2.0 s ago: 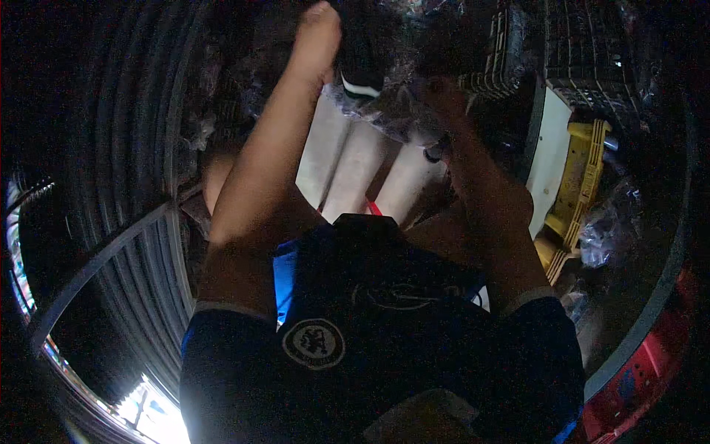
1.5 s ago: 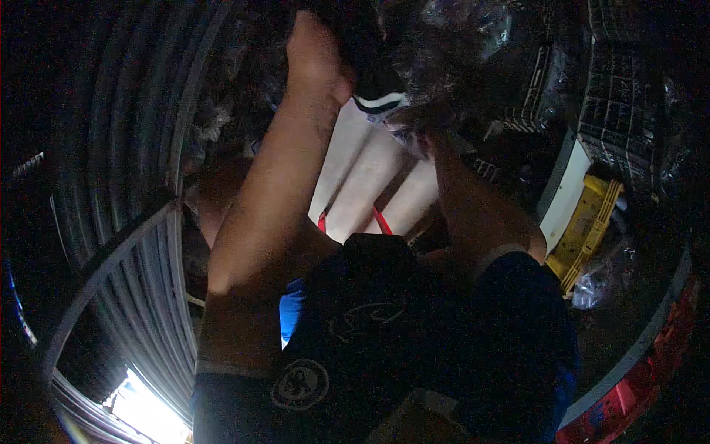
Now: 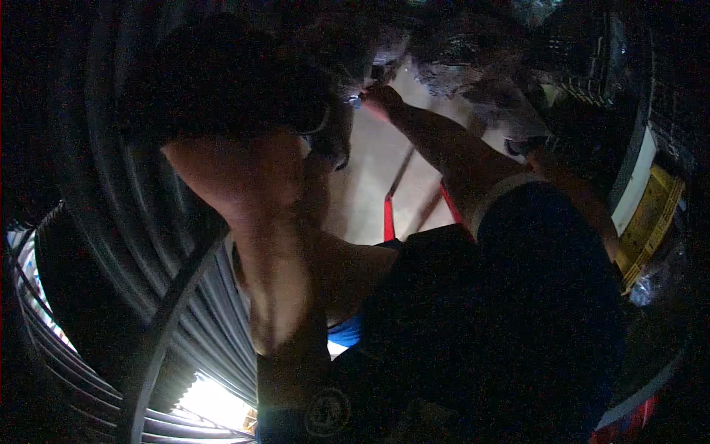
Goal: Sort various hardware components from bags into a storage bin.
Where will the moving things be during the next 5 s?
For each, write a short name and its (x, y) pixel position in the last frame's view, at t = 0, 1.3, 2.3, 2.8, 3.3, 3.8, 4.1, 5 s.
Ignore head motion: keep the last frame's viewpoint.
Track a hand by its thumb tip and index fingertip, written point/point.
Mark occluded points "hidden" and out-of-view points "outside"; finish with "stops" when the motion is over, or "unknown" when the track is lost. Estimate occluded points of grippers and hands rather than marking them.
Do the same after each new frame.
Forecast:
black glove with white cuff stripe: (227, 89) (475, 80) (465, 84) (470, 83) (484, 84) (497, 96) (499, 88) (515, 90)
small gray pipe fitting: (357, 99) (549, 96) (551, 97) (538, 85) (549, 83) (549, 87) (554, 87) (550, 78)
left hand: (183, 118)/(204, 70) (476, 53)/(469, 63) (474, 54)/(471, 42) (473, 44)/(471, 45) (492, 59)/(485, 52) (507, 61)/(508, 53) (509, 67)/(510, 58) (525, 66)/(526, 57)
right hand: (365, 102)/(361, 95) (540, 105)/(551, 92) (546, 100)/(559, 87) (533, 91)/(543, 78) (541, 89)/(554, 76) (544, 96)/(555, 79) (546, 94)/(559, 80) (541, 87)/(550, 70)

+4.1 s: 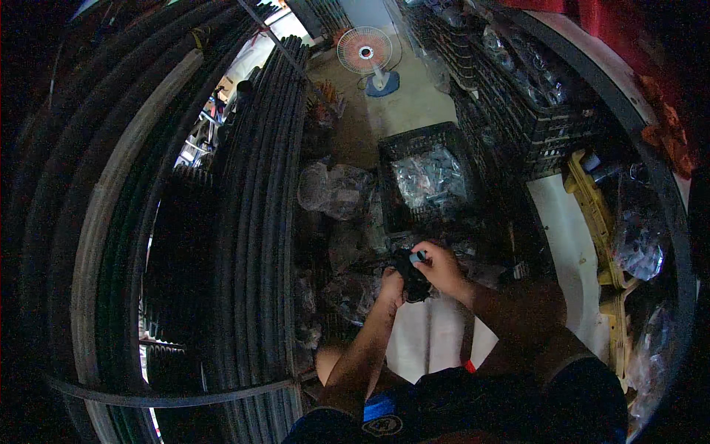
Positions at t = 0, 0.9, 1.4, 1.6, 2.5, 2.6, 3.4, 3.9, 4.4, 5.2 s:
small gray pipe fitting: (417, 258) (417, 254) (416, 265) (414, 272) (414, 256) (415, 257) (417, 259) (418, 265) (416, 252) (421, 261)
left hand: (407, 264)/(410, 258) (405, 260)/(407, 254) (404, 266)/(408, 264) (397, 267)/(403, 267) (402, 259)/(407, 255) (405, 261)/(407, 256) (408, 266)/(408, 257) (399, 268)/(402, 263) (404, 261)/(406, 254) (393, 272)/(390, 267)
right hand: (416, 264)/(416, 252) (414, 263)/(416, 250) (414, 273)/(413, 263) (413, 277)/(410, 268) (416, 258)/(418, 253) (416, 262)/(416, 255) (418, 264)/(418, 255) (415, 267)/(420, 263) (417, 257)/(417, 248) (417, 263)/(416, 257)

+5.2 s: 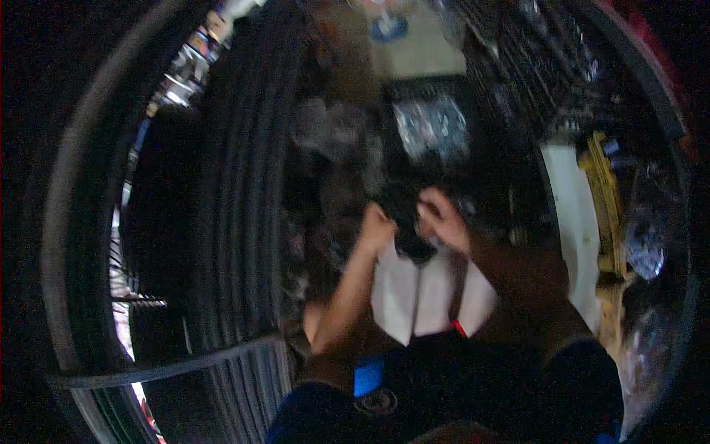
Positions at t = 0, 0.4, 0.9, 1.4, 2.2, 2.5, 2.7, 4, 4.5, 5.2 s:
black glove with white cuff stripe: (404, 225) (413, 227) (363, 213) (298, 241) (332, 228) (417, 239) (425, 235) (424, 219) (429, 224) (426, 227)
small gray pipe fitting: hidden hidden hidden hidden (409, 256) (453, 220) (437, 209) (430, 192) (433, 200) (430, 201)
left hand: (393, 220)/(390, 214) (406, 213)/(408, 209) (340, 203)/(344, 199) (273, 245)/(284, 230) (315, 223)/(327, 214) (409, 216)/(414, 215) (410, 208)/(413, 211) (405, 200)/(407, 206) (418, 209)/(420, 206) (413, 202)/(414, 203)
right hand: (420, 213)/(421, 206) (426, 217)/(427, 212) (462, 217)/(465, 216) (408, 261)/(414, 257) (408, 262)/(410, 254) (443, 225)/(446, 220) (434, 212)/(436, 197) (433, 200)/(438, 192) (432, 200)/(440, 207) (436, 208)/(437, 197)

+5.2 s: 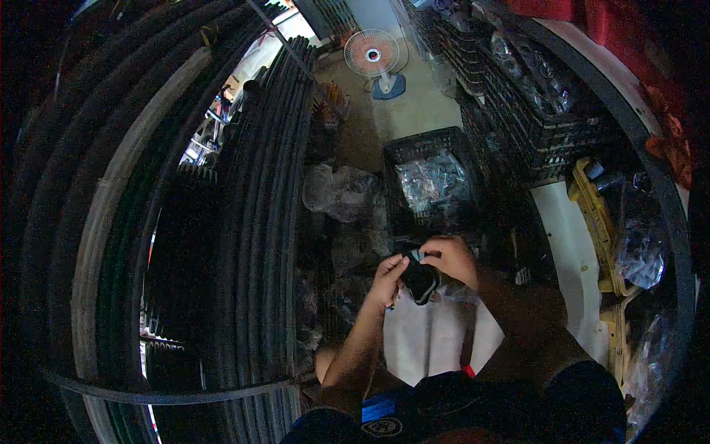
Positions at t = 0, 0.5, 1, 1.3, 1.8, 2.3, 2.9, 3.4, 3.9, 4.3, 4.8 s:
black glove with white cuff stripe: (418, 279) (414, 286) (420, 280) (412, 281) (419, 287) (411, 287) (414, 271) (414, 275) (420, 275) (405, 258) (406, 262)
small gray pipe fitting: (418, 255) (418, 269) (416, 261) (414, 263) (417, 263) (414, 267) (436, 242) (427, 258) (427, 264) (427, 268) (417, 271)
left hand: (404, 257)/(406, 258) (406, 265)/(408, 274) (398, 253)/(407, 258) (400, 256)/(407, 261) (404, 254)/(410, 263) (399, 254)/(406, 268) (393, 248)/(402, 250) (400, 260)/(399, 261) (410, 265)/(412, 267) (395, 259)/(399, 256) (399, 254)/(403, 255)
right hand: (424, 260)/(425, 251) (419, 261)/(419, 271) (423, 263)/(423, 258) (416, 266)/(420, 264) (420, 270)/(420, 260) (417, 273)/(419, 266) (437, 229)/(440, 234) (422, 250)/(427, 256) (418, 258)/(425, 267) (425, 254)/(430, 261) (413, 276)/(411, 268)

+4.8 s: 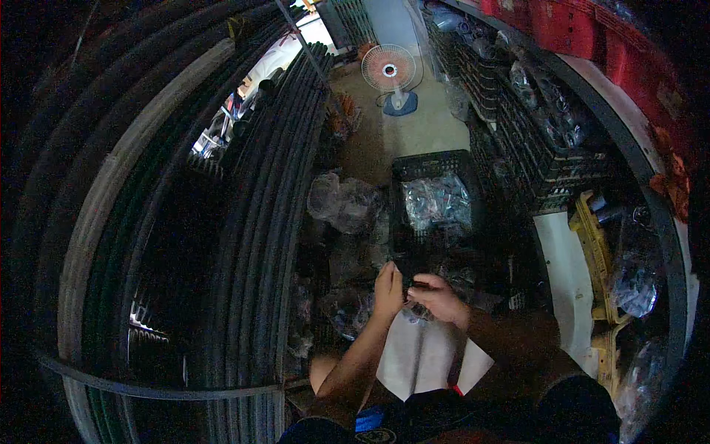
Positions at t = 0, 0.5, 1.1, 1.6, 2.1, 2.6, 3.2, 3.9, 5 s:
black glove with white cuff stripe: (407, 277) (409, 296) (396, 273) (358, 278) (304, 294) (308, 303) (365, 285) (413, 290) (413, 301)
left hand: (400, 269)/(404, 271) (394, 266)/(396, 267) (405, 263)/(407, 277) (317, 265)/(333, 250) (273, 300)/(287, 281) (277, 311)/(291, 290) (339, 272)/(352, 262) (399, 270)/(409, 276) (395, 261)/(406, 281)
right hand: (412, 292)/(410, 284) (412, 291)/(410, 279) (416, 292)/(417, 280) (454, 278)/(457, 272) (412, 328)/(413, 323) (384, 334)/(388, 332) (425, 291)/(428, 274) (418, 282)/(419, 271) (429, 278)/(423, 272)

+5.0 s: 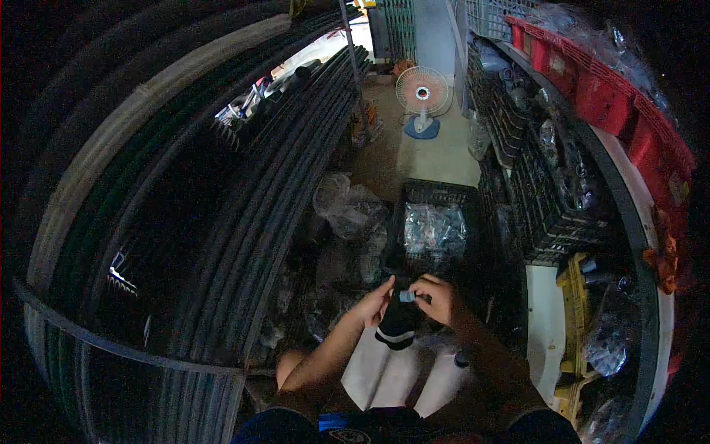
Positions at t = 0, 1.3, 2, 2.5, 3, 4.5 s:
black glove with white cuff stripe: (397, 317) (397, 310) (395, 309) (397, 305) (395, 307) (356, 279)
left hand: (388, 274)/(394, 296) (400, 280)/(407, 291) (397, 281)/(401, 296) (399, 283)/(404, 294) (397, 282)/(400, 295) (343, 251)/(353, 249)
right hand: (419, 298)/(415, 291) (422, 288)/(418, 296) (418, 290)/(418, 289) (420, 292)/(419, 280) (418, 293)/(418, 303) (444, 304)/(448, 294)

